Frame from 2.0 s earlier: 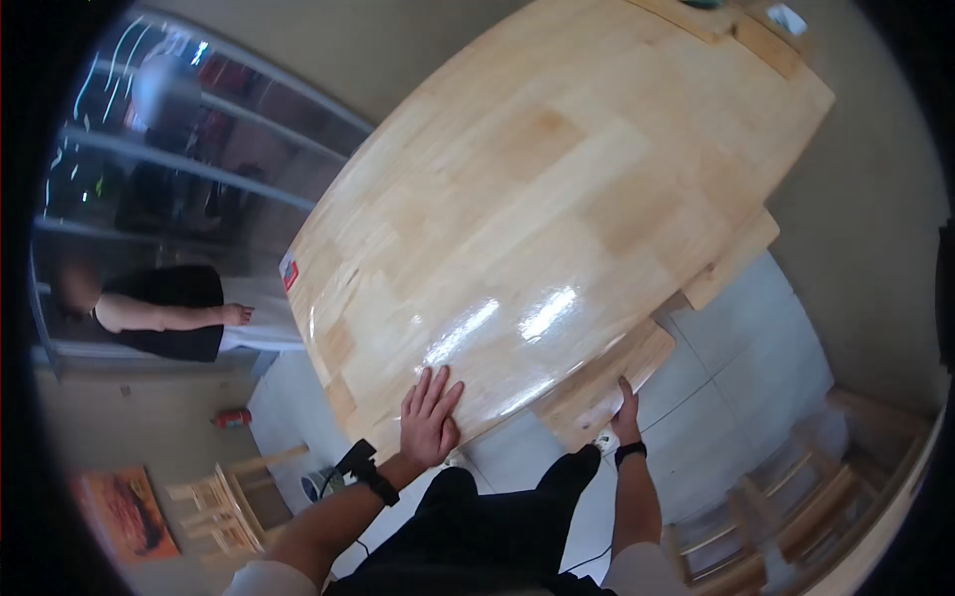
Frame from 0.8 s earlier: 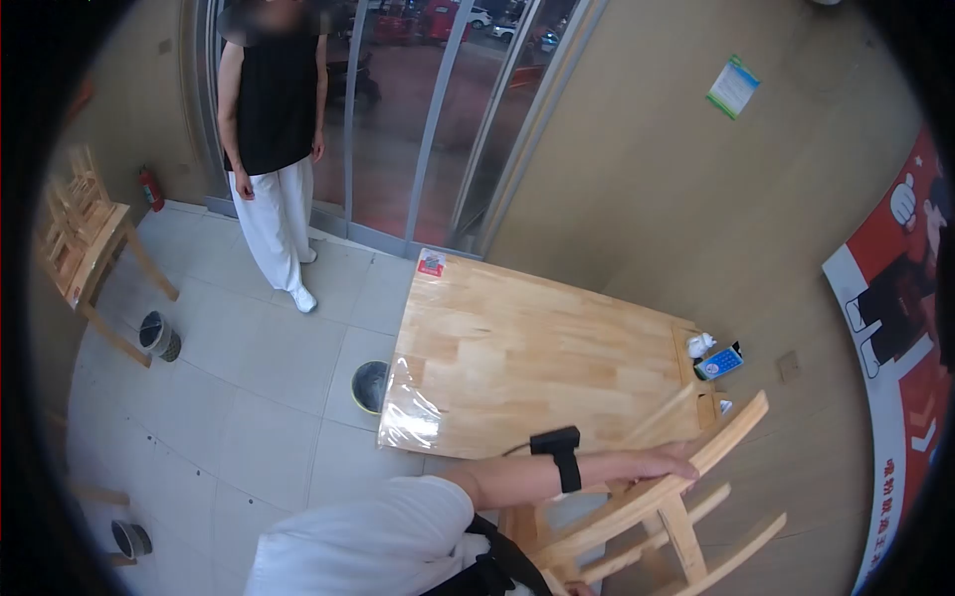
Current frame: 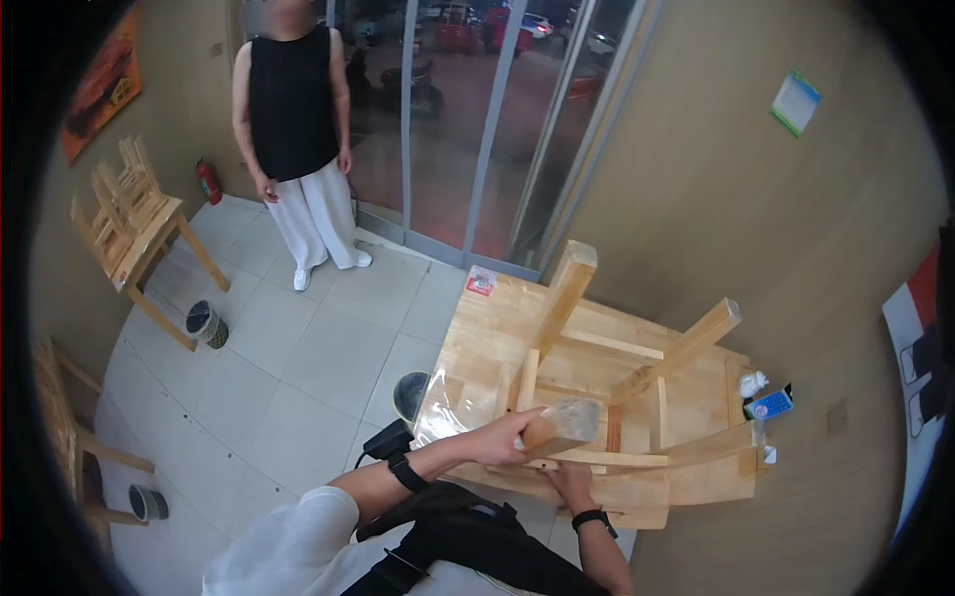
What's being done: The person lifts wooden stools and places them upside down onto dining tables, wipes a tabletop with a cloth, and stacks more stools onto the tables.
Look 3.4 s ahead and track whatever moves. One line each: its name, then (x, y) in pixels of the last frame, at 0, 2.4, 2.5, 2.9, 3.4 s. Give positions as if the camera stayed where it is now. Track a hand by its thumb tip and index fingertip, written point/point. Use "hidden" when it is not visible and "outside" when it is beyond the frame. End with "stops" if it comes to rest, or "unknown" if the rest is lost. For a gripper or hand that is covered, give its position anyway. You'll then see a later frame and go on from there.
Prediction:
light wooden stool: (612, 395) (593, 408) stops
light wooden stool: (639, 514) hidden (755, 527) (745, 435) (716, 428)

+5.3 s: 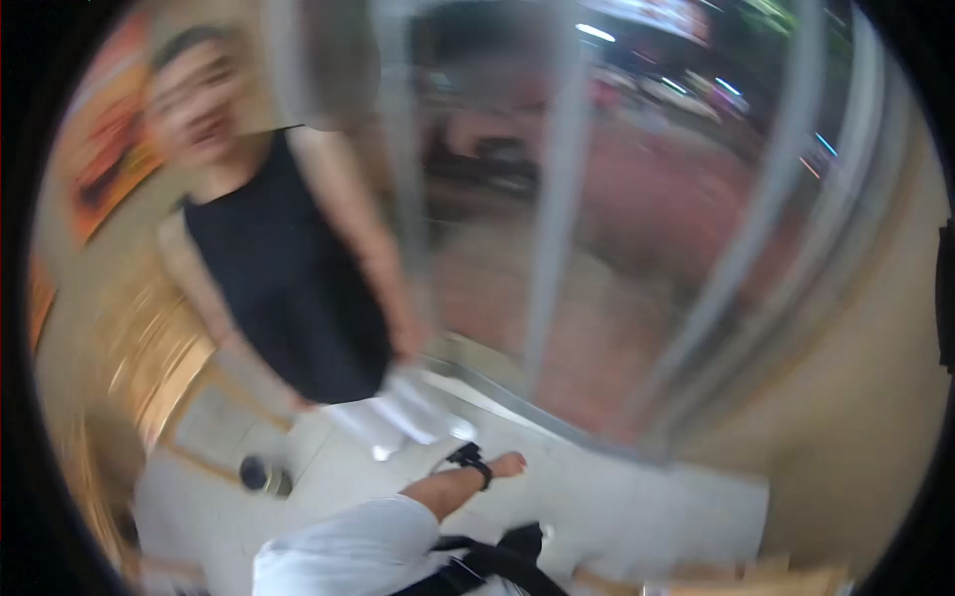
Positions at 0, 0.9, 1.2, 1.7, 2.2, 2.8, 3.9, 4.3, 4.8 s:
light wooden stool: hidden (769, 574) (769, 574) (773, 577) (755, 571) (815, 520) hidden hidden hidden

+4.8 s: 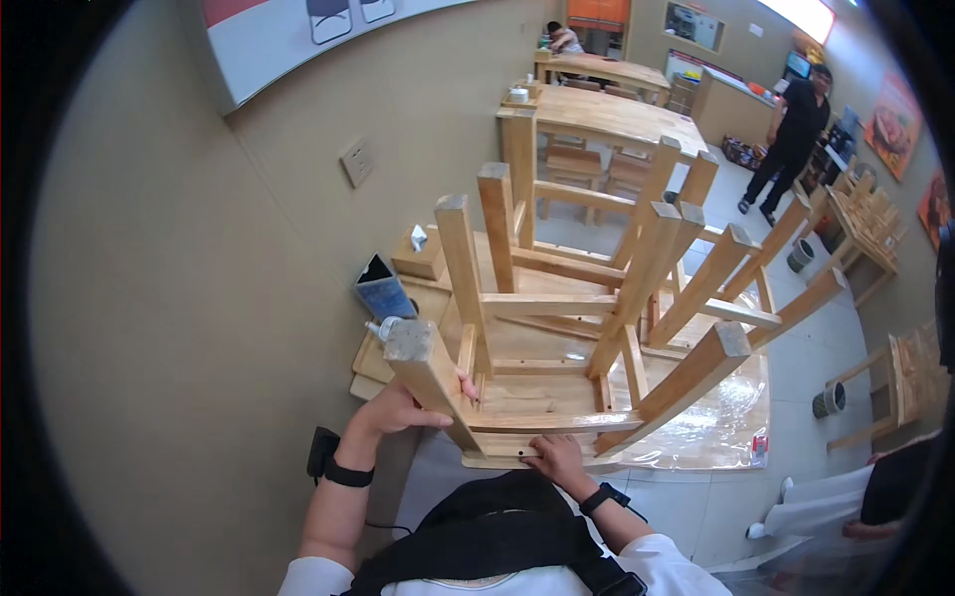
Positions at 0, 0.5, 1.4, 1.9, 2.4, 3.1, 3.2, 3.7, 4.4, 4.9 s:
light wooden stool: (552, 358) (534, 350) (528, 338) stops
light wooden stool: hidden hidden hidden (693, 523) (753, 577) (850, 483) (844, 463) (773, 392) (740, 379) (734, 410)
left hand: (454, 427)/(465, 384) (437, 398)/(428, 372) (642, 450)/(655, 431) (643, 455)/(658, 436) (747, 498)/(738, 502) (826, 496)/(842, 450) (814, 485)/(834, 439) (712, 464)/(726, 430) (731, 486)/(725, 472) (744, 447)/(737, 447)
right hand: (526, 461)/(535, 447) (518, 442)/(521, 431) (610, 468)/(607, 468) (667, 517)/(666, 520) (671, 595)/(670, 593) (715, 554)/(725, 545) (724, 531)/(734, 521) (692, 465)/(696, 455) (774, 531)/(769, 534) (825, 421)/(822, 427)

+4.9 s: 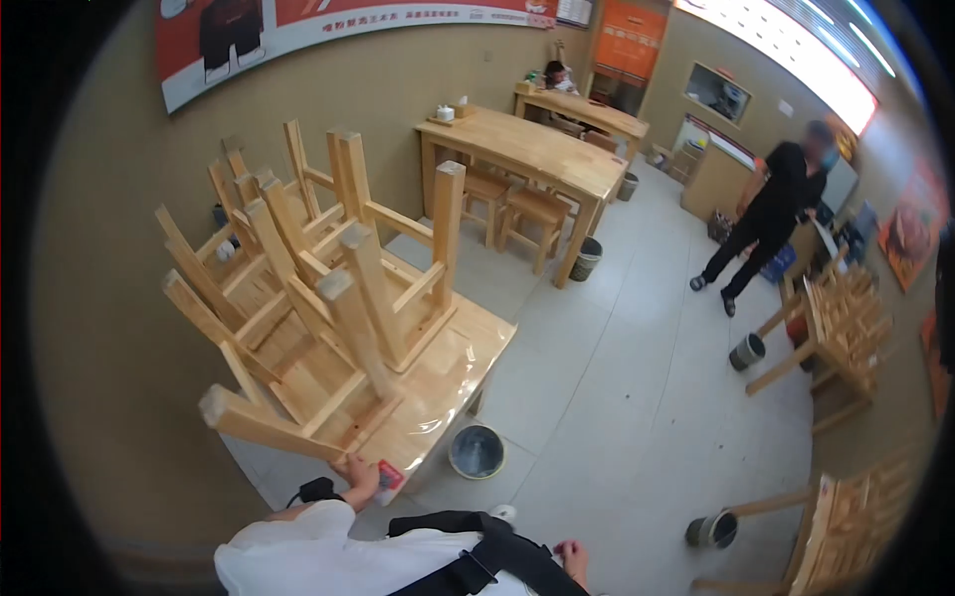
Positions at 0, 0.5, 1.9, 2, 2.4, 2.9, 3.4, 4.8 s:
light wooden stool: (480, 201) (480, 201) hidden hidden hidden hidden (477, 167) (508, 105)
left hand: (379, 467)/(369, 459) (541, 338)/(541, 328) (457, 137)/(458, 136) (457, 125)/(459, 122) (465, 134)/(466, 132) (465, 135)/(466, 134) (466, 136)/(466, 136) (476, 87)/(482, 85)
right hand: (566, 542)/(560, 547) (632, 451)/(630, 456) (481, 190)/(479, 193) (479, 179)/(477, 181) (464, 185)/(466, 189) (476, 194)/(476, 198) (470, 160)/(471, 173) (489, 127)/(496, 126)

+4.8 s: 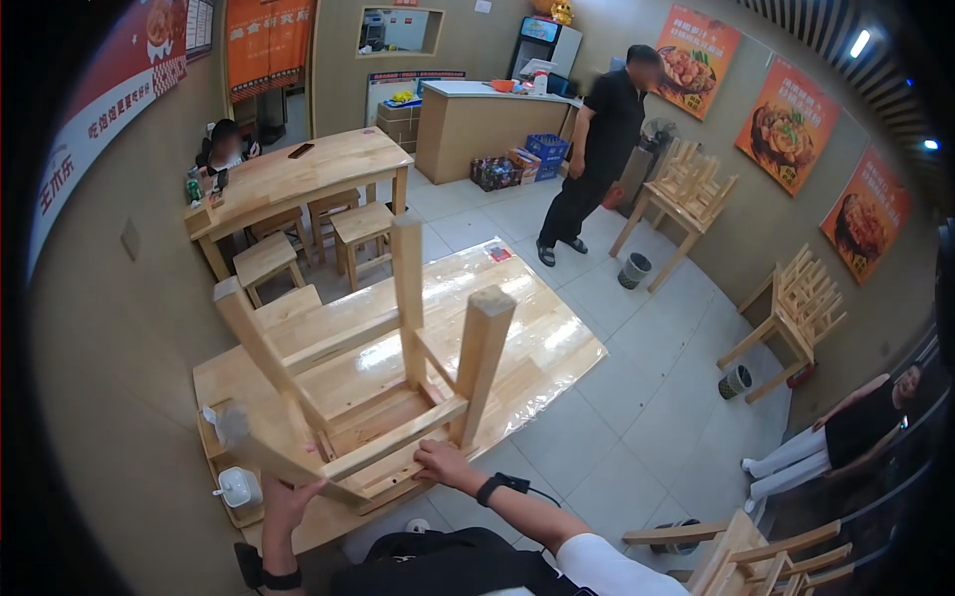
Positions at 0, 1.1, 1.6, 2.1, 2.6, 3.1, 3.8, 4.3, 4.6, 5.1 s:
left hand: (327, 488)/(308, 454) (486, 445)/(488, 429) (485, 426)/(486, 405) (486, 427)/(487, 404) (503, 391)/(494, 372) (519, 402)/(510, 379) (602, 356)/(591, 348) (590, 338)/(560, 335) (577, 210)/(573, 213) (502, 174)/(504, 177)
right hand: (419, 477)/(424, 460) (520, 485)/(520, 484) (497, 442)/(496, 446) (521, 447)/(520, 448) (591, 519)/(588, 522) (581, 488)/(577, 490) (656, 356)/(653, 357) (652, 312)/(655, 317) (604, 265)/(607, 269) (499, 140)/(496, 140)

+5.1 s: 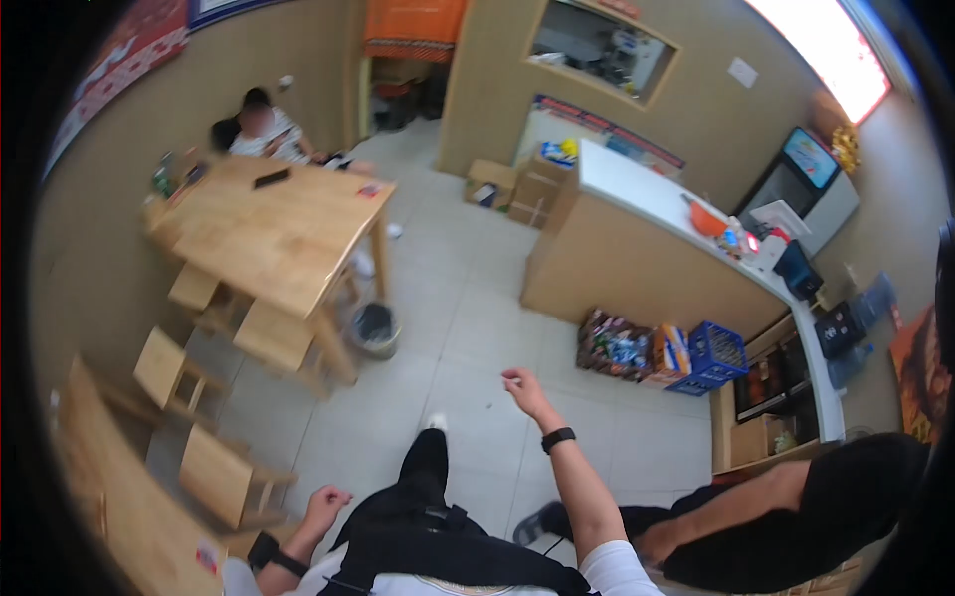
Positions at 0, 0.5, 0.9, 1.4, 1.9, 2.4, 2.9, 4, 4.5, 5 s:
gray-green wiping cloth: hidden (686, 173) (684, 195) (639, 186) (527, 173) (307, 366) (115, 517) hidden hidden hidden
left hand: (348, 494)/(352, 499) (498, 254)/(497, 250) (513, 246)/(509, 254) unknown
right hand: (505, 381)/(505, 376) (624, 221)/(627, 217) (674, 207)/(680, 206) unknown

